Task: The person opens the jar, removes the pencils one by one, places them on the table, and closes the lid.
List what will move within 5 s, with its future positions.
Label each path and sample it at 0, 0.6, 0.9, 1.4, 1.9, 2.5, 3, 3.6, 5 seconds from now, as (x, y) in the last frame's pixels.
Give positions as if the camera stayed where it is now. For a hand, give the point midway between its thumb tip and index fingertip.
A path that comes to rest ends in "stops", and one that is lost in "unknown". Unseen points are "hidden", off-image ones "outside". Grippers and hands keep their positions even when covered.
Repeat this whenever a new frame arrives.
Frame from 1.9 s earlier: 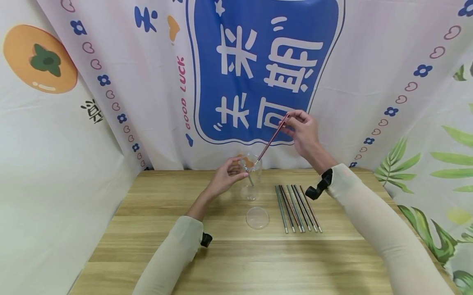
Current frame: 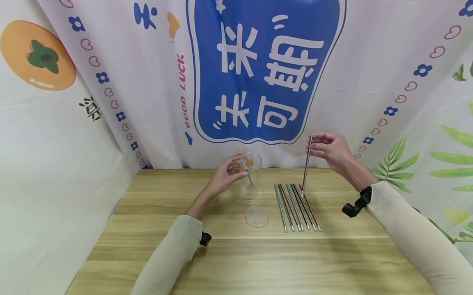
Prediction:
red pencil: (307, 166) (316, 184) (318, 192) (319, 200) (317, 202) (316, 205) stops
right hand: (303, 141) (307, 159) (308, 167) (308, 175) (305, 178) (303, 182) (301, 184) stops

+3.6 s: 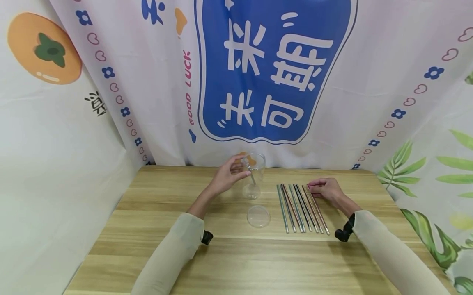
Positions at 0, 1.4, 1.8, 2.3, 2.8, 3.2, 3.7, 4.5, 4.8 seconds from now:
right hand: (301, 187) (302, 186) (295, 179) (283, 169) (266, 157) (256, 156) (248, 158) (243, 163) (242, 164)

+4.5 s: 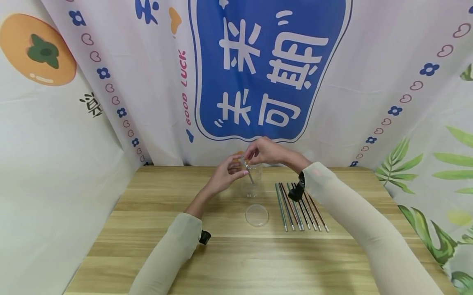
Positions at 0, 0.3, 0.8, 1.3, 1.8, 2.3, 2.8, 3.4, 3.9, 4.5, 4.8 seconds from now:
teal pencil: (250, 175) (250, 174) (250, 174) (247, 171) (246, 166) (249, 161) (255, 155) (263, 146) (270, 139) (284, 138) (292, 147)
right hand: (241, 162) (239, 163) (238, 162) (239, 157) (242, 150) (248, 143) (255, 135) (266, 127) (277, 118) (290, 113) (294, 119)

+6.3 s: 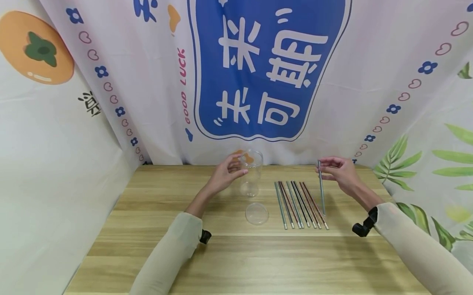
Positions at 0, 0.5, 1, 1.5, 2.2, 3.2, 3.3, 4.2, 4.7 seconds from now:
teal pencil: (321, 189) (326, 198) (326, 200) (324, 201) (322, 203) stops
right hand: (311, 165) (315, 172) (315, 175) (312, 177) (307, 180) (302, 183) (302, 183) (301, 185) (294, 184)

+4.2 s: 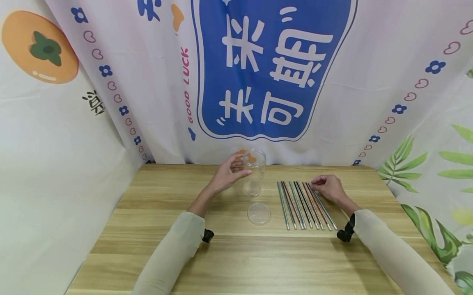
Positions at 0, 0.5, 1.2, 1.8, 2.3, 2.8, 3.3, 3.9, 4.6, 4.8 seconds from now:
clear round jar lid: (259, 213) (259, 213) (259, 213) (259, 213) (258, 213) (267, 202) (275, 184) (276, 162) (262, 155) (260, 155)
right hand: (304, 185) (296, 184) (263, 207) (254, 215) (254, 214) (262, 202) (269, 185) (271, 164) (259, 156) (256, 156)

